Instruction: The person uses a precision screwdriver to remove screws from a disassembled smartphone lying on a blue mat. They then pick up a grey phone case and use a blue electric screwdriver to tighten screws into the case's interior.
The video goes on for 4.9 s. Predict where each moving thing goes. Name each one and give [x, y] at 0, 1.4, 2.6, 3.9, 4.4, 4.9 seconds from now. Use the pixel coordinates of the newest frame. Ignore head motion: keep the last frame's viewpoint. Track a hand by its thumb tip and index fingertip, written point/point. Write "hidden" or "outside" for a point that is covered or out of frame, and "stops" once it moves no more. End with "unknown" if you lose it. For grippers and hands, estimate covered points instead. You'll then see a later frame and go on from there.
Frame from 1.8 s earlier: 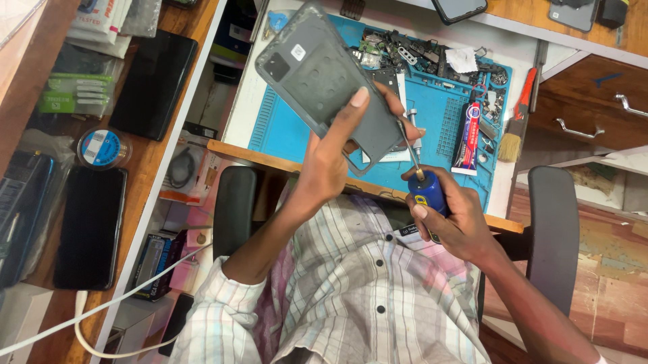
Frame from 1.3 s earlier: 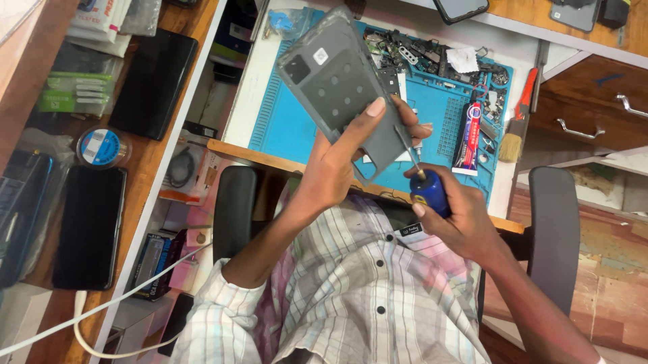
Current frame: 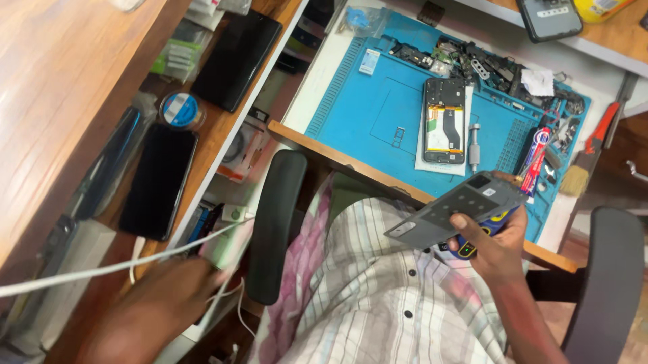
grey phone back cover: [456, 210] [407, 195] [545, 131] [452, 133] [470, 147] [487, 161]
blue electric screwdriver: [486, 224] [431, 210] [519, 197] [507, 223] [468, 219] [453, 218]
white charging cable: [229, 291] [243, 354] [359, 272] [456, 313] [412, 294] [403, 294]
left hand: [232, 273]/[228, 267] [230, 347]/[230, 338] [474, 220]/[420, 196] [450, 145]/[441, 126] [452, 169]/[463, 155] [449, 160]/[457, 154]
right hand: [454, 219]/[484, 181] [408, 194]/[417, 170] [572, 141]/[551, 127] [502, 251]/[516, 131] [466, 248]/[470, 136] [460, 248]/[447, 130]

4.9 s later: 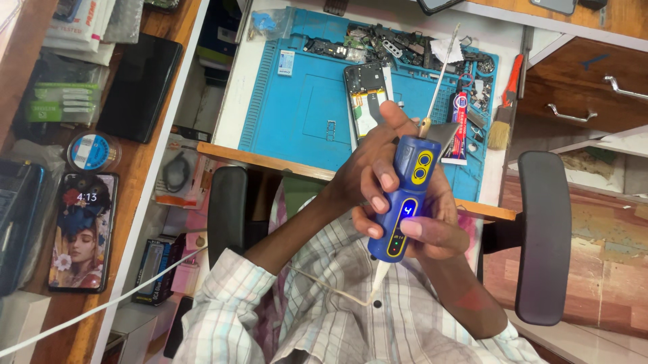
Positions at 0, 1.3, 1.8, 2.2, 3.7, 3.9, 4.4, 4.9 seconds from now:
grey phone back cover: [441, 136] [298, 72] [301, 82] [318, 82] [312, 82] [297, 79] [324, 81] [347, 90]
blue electric screwdriver: [404, 199] [404, 214] [413, 211] [407, 212] [398, 213] [397, 212] [395, 205] [401, 201]
white charging cable: [332, 289] [342, 273] stops
left hand: [405, 140]/[414, 133] [279, 47]/[337, 19] [289, 52]/[342, 30] [308, 57]/[360, 36] [304, 57]/[351, 31] [288, 50]/[340, 29] [315, 61]/[363, 42] [339, 69]/[393, 59]
right hand: [411, 229]/[390, 111] [389, 212]/[379, 182] [398, 207]/[390, 175] [391, 212]/[381, 180] [383, 212]/[376, 183] [382, 214]/[374, 185] [383, 201]/[373, 172] [391, 195]/[383, 160]

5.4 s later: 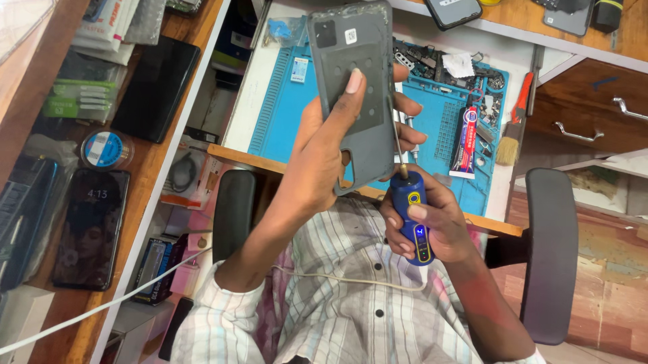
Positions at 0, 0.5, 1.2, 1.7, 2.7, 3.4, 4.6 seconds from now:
grey phone back cover: [353, 96] [358, 101] [371, 103] [377, 108] [379, 111] [369, 95] [411, 114]
blue electric screwdriver: [413, 216] [405, 217] [408, 209] [407, 208] [405, 208] [418, 214] [440, 155]
left hand: [351, 75]/[399, 73] [354, 80]/[402, 81] [368, 97]/[409, 91] [376, 103]/[413, 98] [376, 105]/[414, 101] [381, 109]/[396, 76] [441, 176]/[424, 123]
right hand: [414, 209]/[393, 172] [397, 210]/[391, 164] [393, 202]/[397, 163] [391, 199]/[394, 166] [392, 198]/[391, 166] [433, 184]/[404, 163] [506, 159]/[467, 89]

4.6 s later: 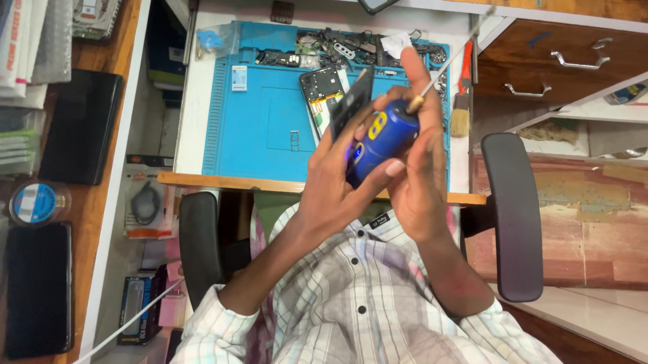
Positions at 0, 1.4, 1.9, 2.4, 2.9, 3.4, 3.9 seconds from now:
grey phone back cover: [351, 103] [355, 149] [298, 119] [299, 124] [301, 125] [302, 126] [296, 125]
blue electric screwdriver: [383, 142] [364, 172] [331, 151] [321, 178] [320, 183] [322, 186] [317, 183]
white charging cable: hidden hidden hidden [229, 136] [225, 137] [220, 144] [213, 145]
small metal blade: hidden [452, 76] [396, 162] [362, 202] [372, 218] [371, 220] [378, 218]
left hand: [391, 162]/[367, 110] [368, 175]/[362, 128] [326, 129]/[312, 104] [337, 152]/[318, 116] [335, 155]/[319, 118] [333, 151]/[322, 129] [324, 141]/[316, 126]
right hand: [436, 139]/[397, 71] [469, 66]/[467, 69] [414, 154]/[410, 133] [381, 195]/[368, 182] [379, 218]/[370, 207] [390, 217]/[379, 210] [393, 216]/[384, 207]

